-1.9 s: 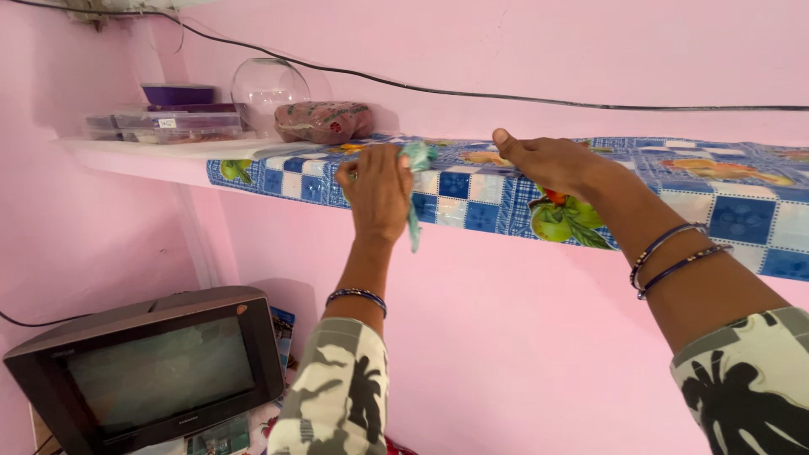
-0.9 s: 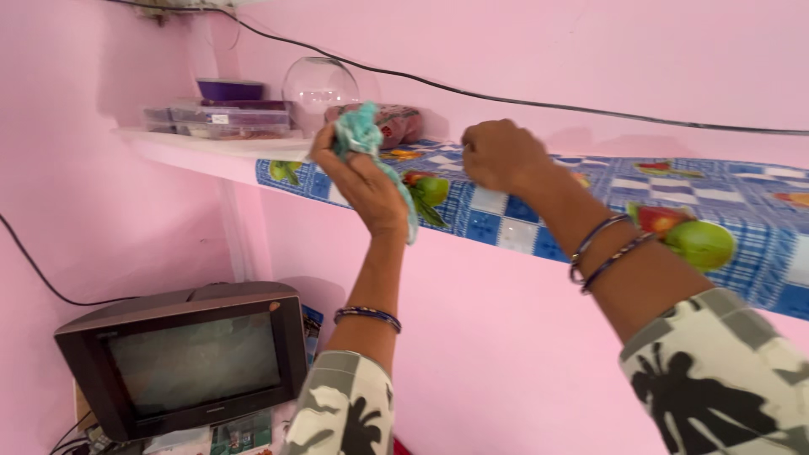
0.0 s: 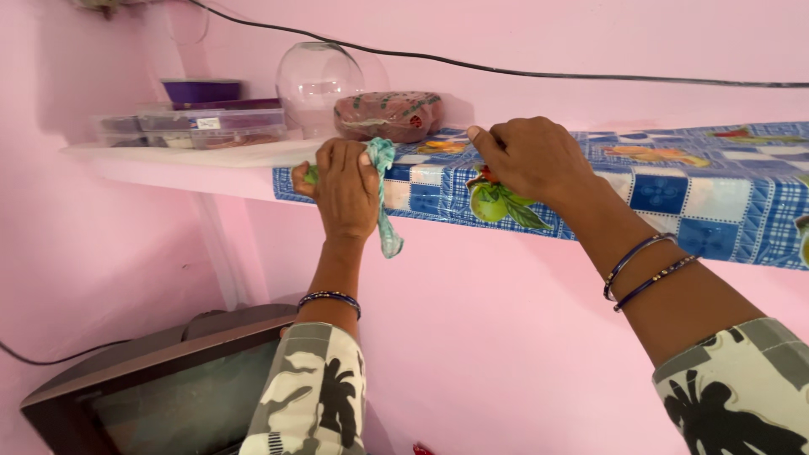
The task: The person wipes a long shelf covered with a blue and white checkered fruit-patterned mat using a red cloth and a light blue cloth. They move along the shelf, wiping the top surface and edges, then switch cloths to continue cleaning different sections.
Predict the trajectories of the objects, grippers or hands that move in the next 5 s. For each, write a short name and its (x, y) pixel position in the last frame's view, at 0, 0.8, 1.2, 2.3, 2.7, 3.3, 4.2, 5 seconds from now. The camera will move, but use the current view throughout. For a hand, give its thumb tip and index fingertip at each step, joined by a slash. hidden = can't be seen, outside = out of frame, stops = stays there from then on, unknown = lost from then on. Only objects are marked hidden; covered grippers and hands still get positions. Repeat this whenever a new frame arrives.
light blue-green cloth: (382, 164) (494, 102) (548, 155) outside outside (689, 210) outside outside
left hand: (364, 156)/(369, 156) (463, 85)/(492, 78) (531, 144)/(534, 149) (537, 152)/(529, 162) (578, 155)/(569, 140) (647, 141)/(632, 153) (642, 144)/(625, 160) (642, 153)/(628, 157)
right hand: (472, 130)/(502, 174) (515, 62)/(497, 40) (541, 162)/(554, 122) outside outside (675, 243)/(669, 244) (720, 237)/(721, 235) outside

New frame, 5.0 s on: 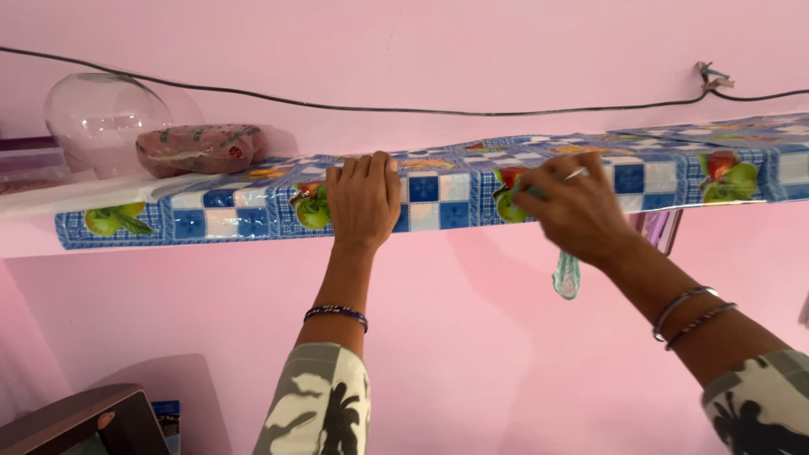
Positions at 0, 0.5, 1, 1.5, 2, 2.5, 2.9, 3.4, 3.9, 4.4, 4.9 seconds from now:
light blue-green cloth: (536, 193) (496, 213) (539, 201) (663, 186) (734, 172) (570, 180) (387, 161) (221, 201) (129, 214) (193, 206) (75, 274)
left hand: (394, 162)/(387, 165) (480, 167)/(472, 165) (480, 162)/(468, 175) (478, 163)/(466, 175) (491, 166)/(479, 154) (497, 173)/(482, 130) (396, 170)/(362, 124) (229, 209)/(204, 186) (144, 213)/(130, 205) (197, 218)/(192, 190) (18, 246)/(51, 254)
right hand: (533, 198)/(521, 196) (501, 202)/(501, 177) (560, 203)/(546, 166) (685, 190)/(674, 154) (749, 176)/(748, 147) (587, 162)/(573, 122) (424, 140)/(398, 129) (272, 199)/(239, 172) (247, 197)/(230, 182) (244, 199)/(229, 182) (238, 200)/(227, 187)

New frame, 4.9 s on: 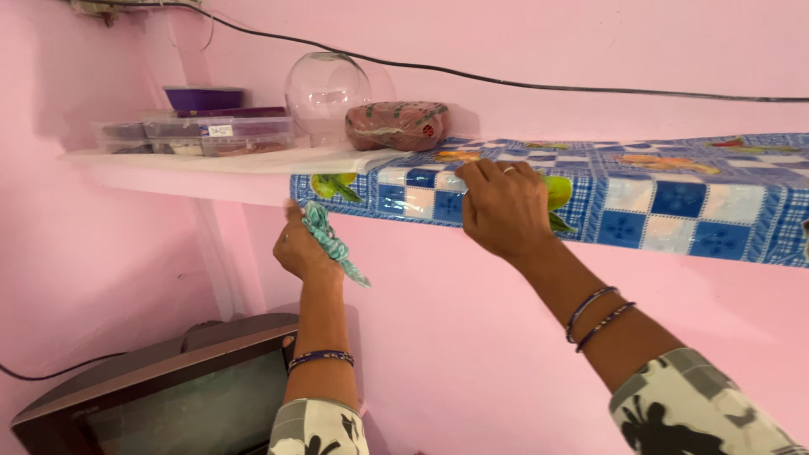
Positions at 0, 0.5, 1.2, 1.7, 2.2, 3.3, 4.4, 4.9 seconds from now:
light blue-green cloth: (324, 233) (316, 233) (317, 235) (321, 235) (319, 249) (318, 212) (445, 169) (596, 187)
left hand: (295, 204)/(312, 213) (301, 200)/(307, 210) (300, 196)/(307, 212) (298, 201)/(307, 207) (296, 207)/(314, 213) (299, 208)/(288, 208) (456, 180)/(429, 163) (578, 173)/(574, 157)
right hand: (474, 188)/(466, 174) (439, 171)/(439, 158) (401, 182)/(403, 165) (403, 179)/(408, 171) (400, 181)/(410, 182) (391, 217)/(410, 176) (459, 174)/(437, 127) (611, 193)/(593, 160)

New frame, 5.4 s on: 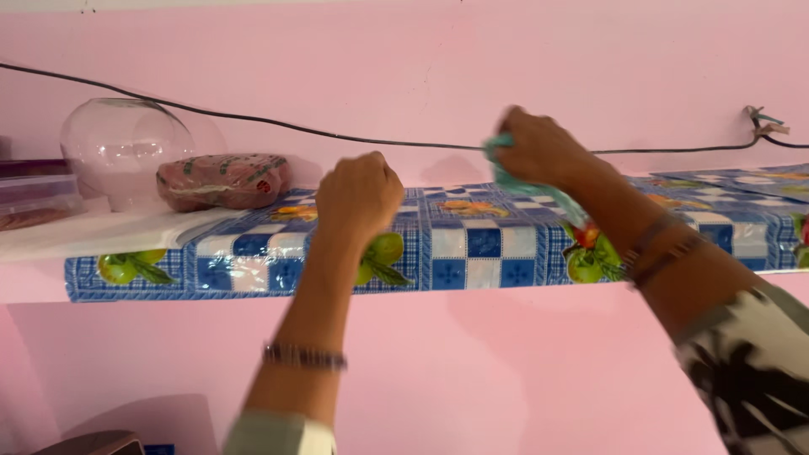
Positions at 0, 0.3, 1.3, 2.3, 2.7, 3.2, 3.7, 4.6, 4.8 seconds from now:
light blue-green cloth: (512, 167) (429, 215) (587, 179) outside outside outside outside outside outside
left hand: (384, 184)/(383, 192) (390, 220)/(383, 224) (393, 181)/(382, 192) (764, 202)/(754, 194) (742, 205)/(722, 211) (790, 185)/(784, 192) (789, 254)/(807, 198) (790, 246)/outside (791, 250)/outside
right hand: (496, 157)/(501, 142) (411, 198)/(395, 181) (589, 172)/(557, 162) (775, 182)/(743, 169) outside outside outside outside outside

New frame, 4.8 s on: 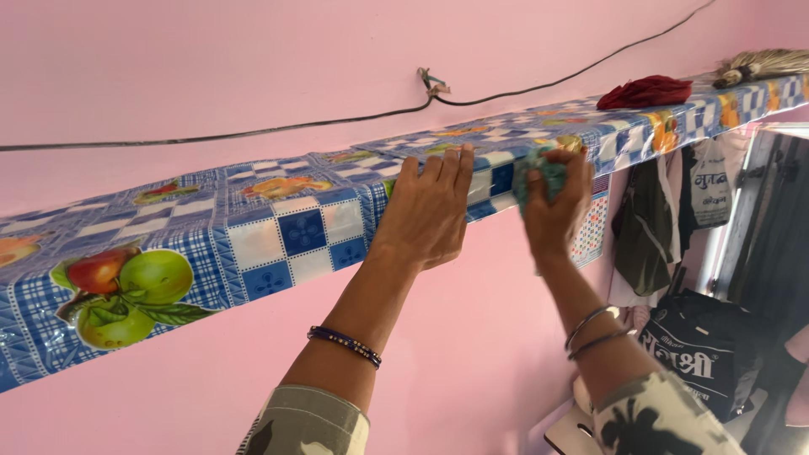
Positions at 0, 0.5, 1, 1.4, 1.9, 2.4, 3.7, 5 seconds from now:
light blue-green cloth: (540, 178) (559, 185) (547, 167) (587, 138) (626, 126) (615, 148) (569, 133) (622, 113)
left hand: (456, 206)/(463, 144) (482, 220)/(466, 145) (514, 182)/(520, 131) (512, 203)/(507, 137) (503, 208)/(496, 136) (535, 237)/(500, 130) (540, 157)/(536, 132) (544, 173)/(537, 128)
right hand: (532, 171)/(548, 162) (551, 177)/(573, 164) (539, 174)/(548, 152) (589, 141)/(586, 128) (626, 133)/(623, 118) (617, 144)/(619, 129) (561, 144)/(582, 116) (623, 116)/(629, 99)

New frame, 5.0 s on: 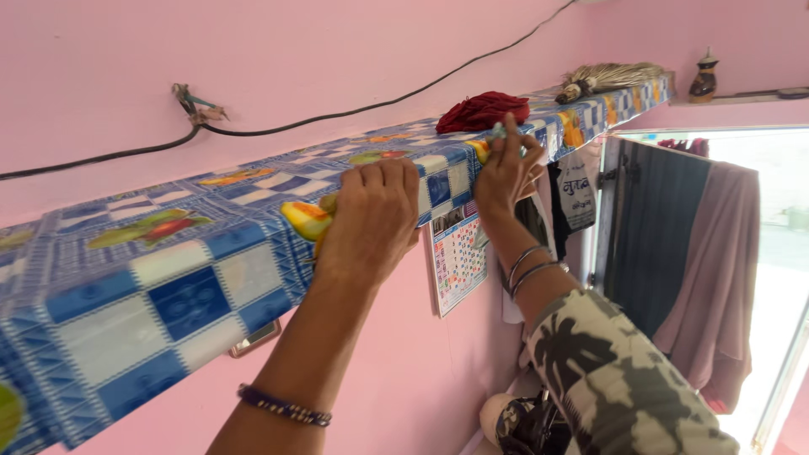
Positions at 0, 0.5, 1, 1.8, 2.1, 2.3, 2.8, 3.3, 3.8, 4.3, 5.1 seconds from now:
light blue-green cloth: (501, 134) (536, 137) (501, 150) (542, 137) (535, 136) (538, 131) (575, 126) (588, 126) (539, 134) (557, 134) (566, 134)
left hand: (410, 223)/(390, 163) (415, 238)/(401, 159) (465, 268)/(445, 145) (521, 199)/(518, 124) (514, 175)/(516, 123) (513, 176)/(512, 130) (516, 173)/(515, 132) (514, 176)/(515, 126) (528, 200)/(529, 119) (534, 188)/(535, 114) (531, 173)/(533, 119)
right hand: (501, 138)/(505, 117) (542, 132)/(549, 119) (509, 145)/(507, 134) (548, 133)/(548, 122) (533, 138)/(535, 129) (538, 130)/(539, 125) (574, 121)/(576, 123) (583, 122)/(586, 122) (540, 134)/(538, 127) (560, 128)/(555, 124) (569, 132)/(574, 115)

